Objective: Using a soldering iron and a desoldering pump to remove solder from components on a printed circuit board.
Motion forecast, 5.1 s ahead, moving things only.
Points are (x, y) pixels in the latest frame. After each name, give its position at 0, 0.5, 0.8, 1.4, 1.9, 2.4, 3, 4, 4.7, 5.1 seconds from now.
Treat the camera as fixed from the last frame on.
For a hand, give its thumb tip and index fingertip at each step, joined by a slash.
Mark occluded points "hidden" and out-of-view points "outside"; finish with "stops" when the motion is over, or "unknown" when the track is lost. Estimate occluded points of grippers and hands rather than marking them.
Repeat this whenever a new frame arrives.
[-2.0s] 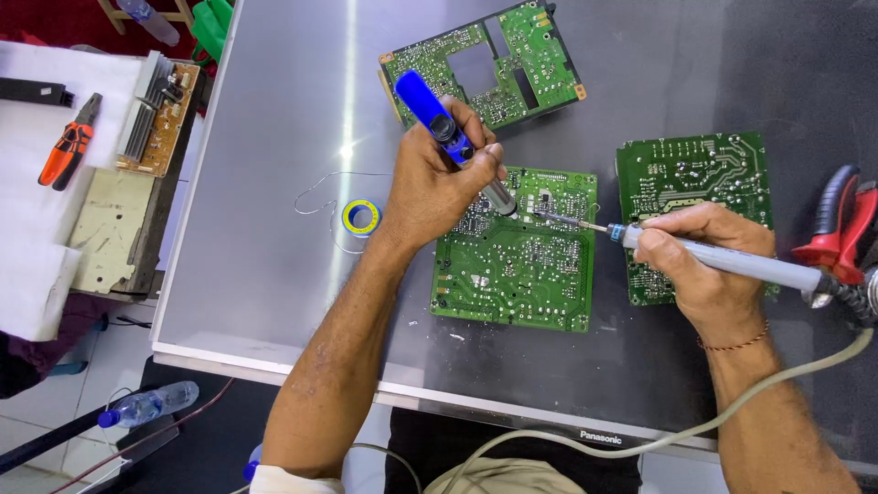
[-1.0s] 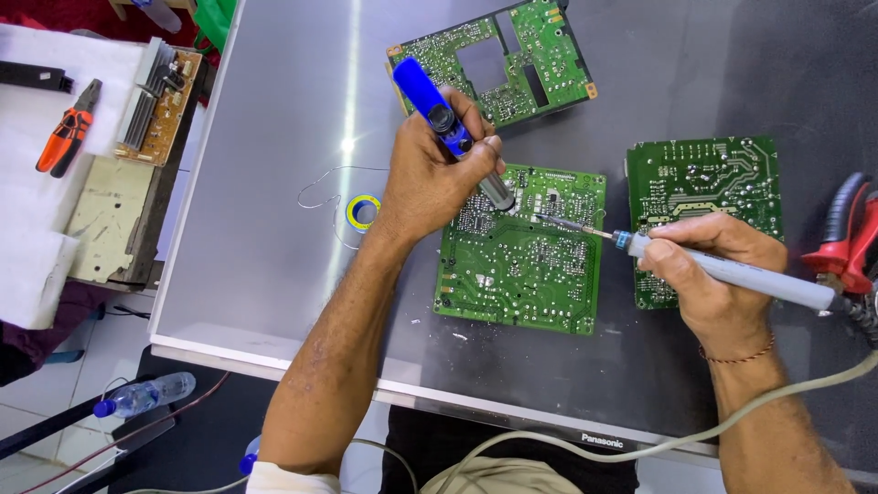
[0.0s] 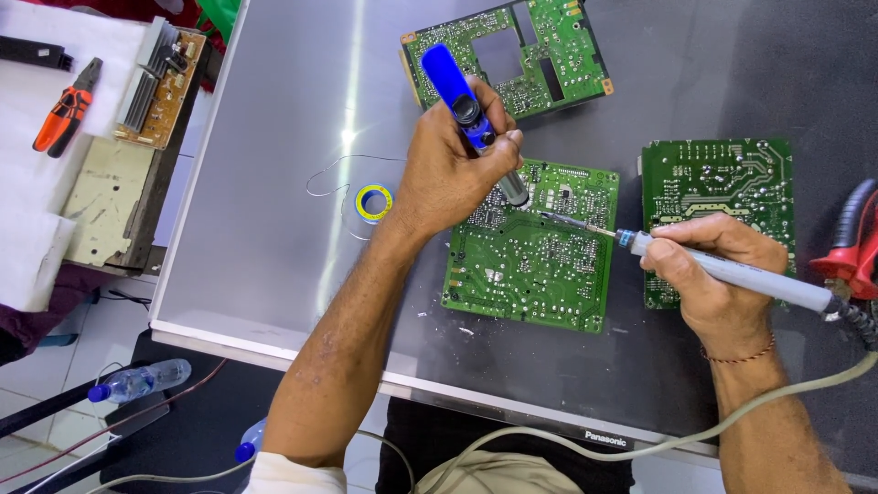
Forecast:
blue desoldering pump: (477, 129) (477, 129) (477, 129) (449, 98) (443, 94) (508, 78) (498, 112) (501, 112) (516, 124) (486, 111)
left hand: (517, 136)/(500, 133) (518, 135)/(500, 132) (519, 135)/(502, 133) (464, 72)/(462, 45) (400, 16)/(470, 104) (538, 65)/(531, 52) (527, 109)/(514, 93) (531, 114)/(516, 98) (545, 128)/(526, 122) (513, 108)/(504, 101)

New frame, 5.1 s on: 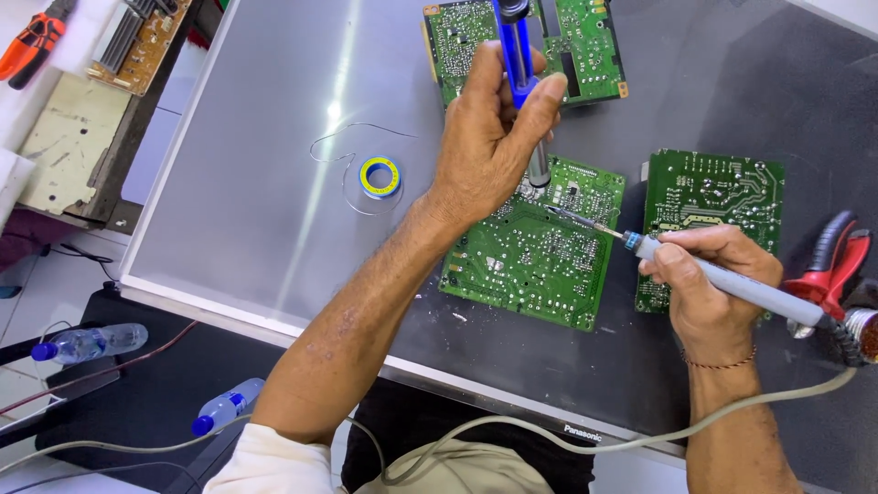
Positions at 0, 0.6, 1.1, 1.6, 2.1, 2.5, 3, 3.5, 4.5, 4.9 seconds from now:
blue desoldering pump: (524, 88) (534, 96) (542, 102) (543, 102) (439, 72) (447, 82) (485, 72) (515, 89) (543, 102) (545, 101)
left hand: (554, 87)/(542, 81) (566, 97)/(553, 85) (574, 109)/(558, 95) (569, 108)/(561, 94) outside/(465, 73) (431, 29)/(479, 85) (501, 39)/(504, 35) (546, 71)/(537, 57) (579, 107)/(566, 82) (579, 109)/(566, 90)
right hand: (664, 243)/(666, 236) (663, 239)/(662, 235) (677, 244)/(675, 236) (679, 245)/(676, 238) (683, 246)/(679, 238) (669, 247)/(670, 239) (668, 241)/(668, 235) (661, 240)/(662, 236) (689, 246)/(690, 243) (686, 246)/(687, 243)

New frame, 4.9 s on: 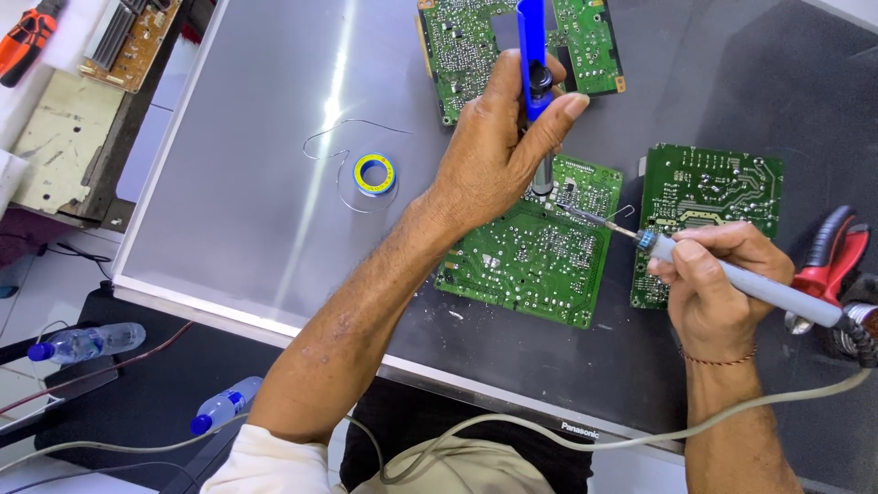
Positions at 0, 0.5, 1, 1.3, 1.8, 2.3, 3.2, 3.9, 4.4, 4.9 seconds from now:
blue desoldering pump: (539, 96) (529, 90) (535, 93) (542, 101) (487, 73) (519, 92) (520, 90) (431, 69) (445, 18) (522, 77)
gray soldering iron: (712, 268) (694, 263) (692, 265) (718, 265) (701, 270) (683, 273) stops
left hand: (573, 104)/(560, 85) (566, 93)/(552, 75) (570, 99)/(560, 81) (575, 107)/(566, 88) (520, 57)/(510, 48) (553, 91)/(544, 70) (555, 88)/(543, 77) outside/(451, 90) (450, 19)/outside (555, 82)/(539, 26)
right hand: (683, 242)/(684, 239) (658, 236)/(661, 235) (657, 238)/(660, 234) (696, 241)/(693, 240) (668, 242)/(669, 237) (646, 245)/(658, 243) (653, 243)/(661, 241) stops

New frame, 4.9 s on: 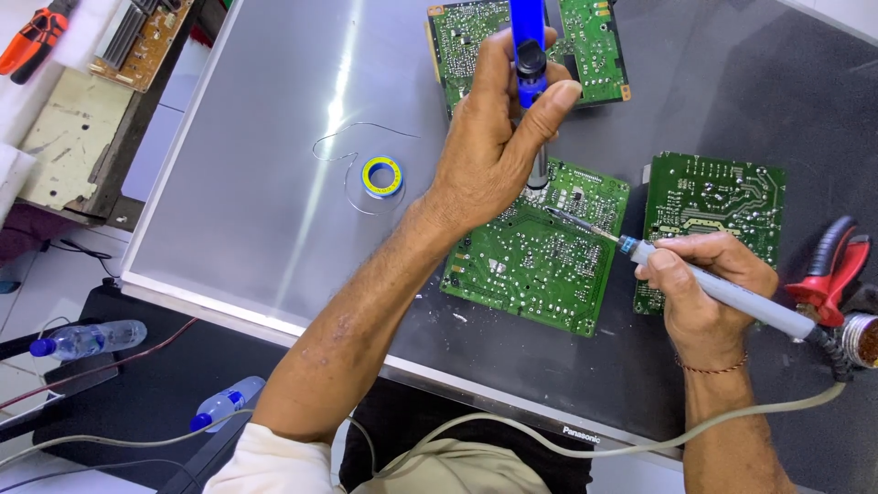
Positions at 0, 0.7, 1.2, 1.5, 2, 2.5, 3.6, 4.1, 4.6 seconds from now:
blue desoldering pump: (532, 85) (550, 101) (556, 111) (521, 88) (583, 135) (576, 139) (452, 137) (553, 173) (525, 174)
gray soldering iron: (690, 276) (691, 276) (709, 277) (726, 279) (745, 333) (732, 353) (721, 355) (703, 373) (688, 369)
square light green circuit board: (535, 239) (535, 239) (535, 239) (535, 239) (535, 239) (535, 239) (523, 221) (534, 236) (534, 236)
left hand: (565, 91)/(550, 35) (585, 114)/(574, 63) (589, 115)/(579, 78) (553, 83)/(538, 51) (619, 149)/(605, 117) (619, 151)/(591, 129) (490, 180)/(442, 155) (604, 181)/(577, 159) (574, 182)/(541, 165)
right hand: (658, 247)/(662, 244) (657, 246)/(660, 243) (682, 252)/(682, 246) (695, 251)/(700, 244) (716, 311)/(714, 301) (703, 333)/(705, 325) (694, 334)/(693, 323) (676, 352)/(675, 339) (661, 351)/(663, 338)

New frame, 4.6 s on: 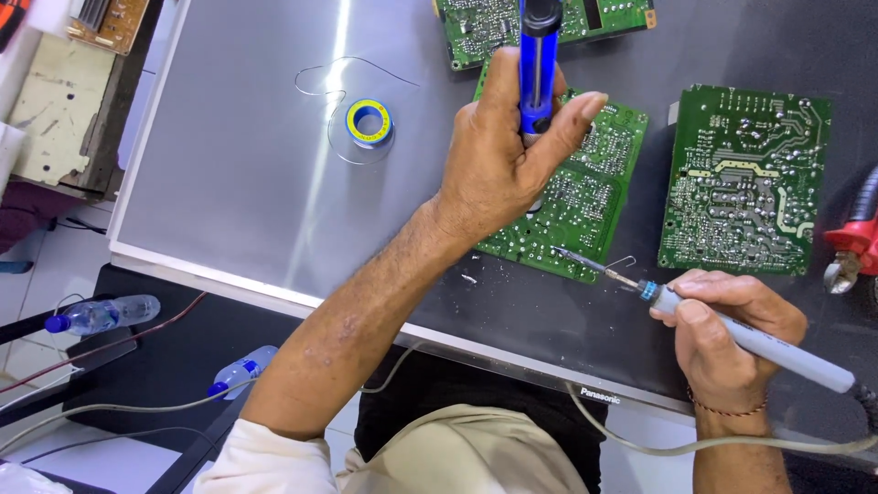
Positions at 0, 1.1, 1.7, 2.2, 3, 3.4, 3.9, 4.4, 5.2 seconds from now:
gray soldering iron: (716, 322) (700, 326) (689, 350) (674, 373) (715, 315) (710, 339) (710, 339) (709, 339) (699, 347)
right hand: (686, 304)/(688, 291) (673, 307)/(676, 298) (657, 317)/(665, 316) (621, 340)/(639, 334) (681, 287)/(678, 287) (676, 303)/(682, 308) (675, 304)/(683, 307) (674, 306)/(685, 306) (668, 312)/(676, 315)

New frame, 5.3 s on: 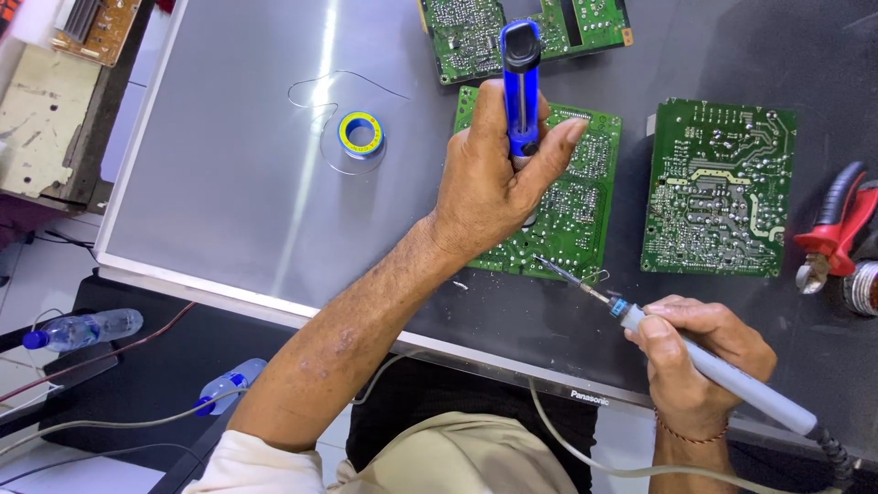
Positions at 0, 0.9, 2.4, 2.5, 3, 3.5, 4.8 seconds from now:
gray soldering iron: (682, 347) (686, 349) (687, 362) (688, 360) (680, 375) (667, 380) (674, 373)
right hand: (655, 317)/(659, 319) (661, 320)/(665, 320) (666, 334)/(668, 332) (664, 330)/(666, 332) (652, 348)/(660, 344) (645, 351)/(655, 349) (652, 342)/(657, 344)

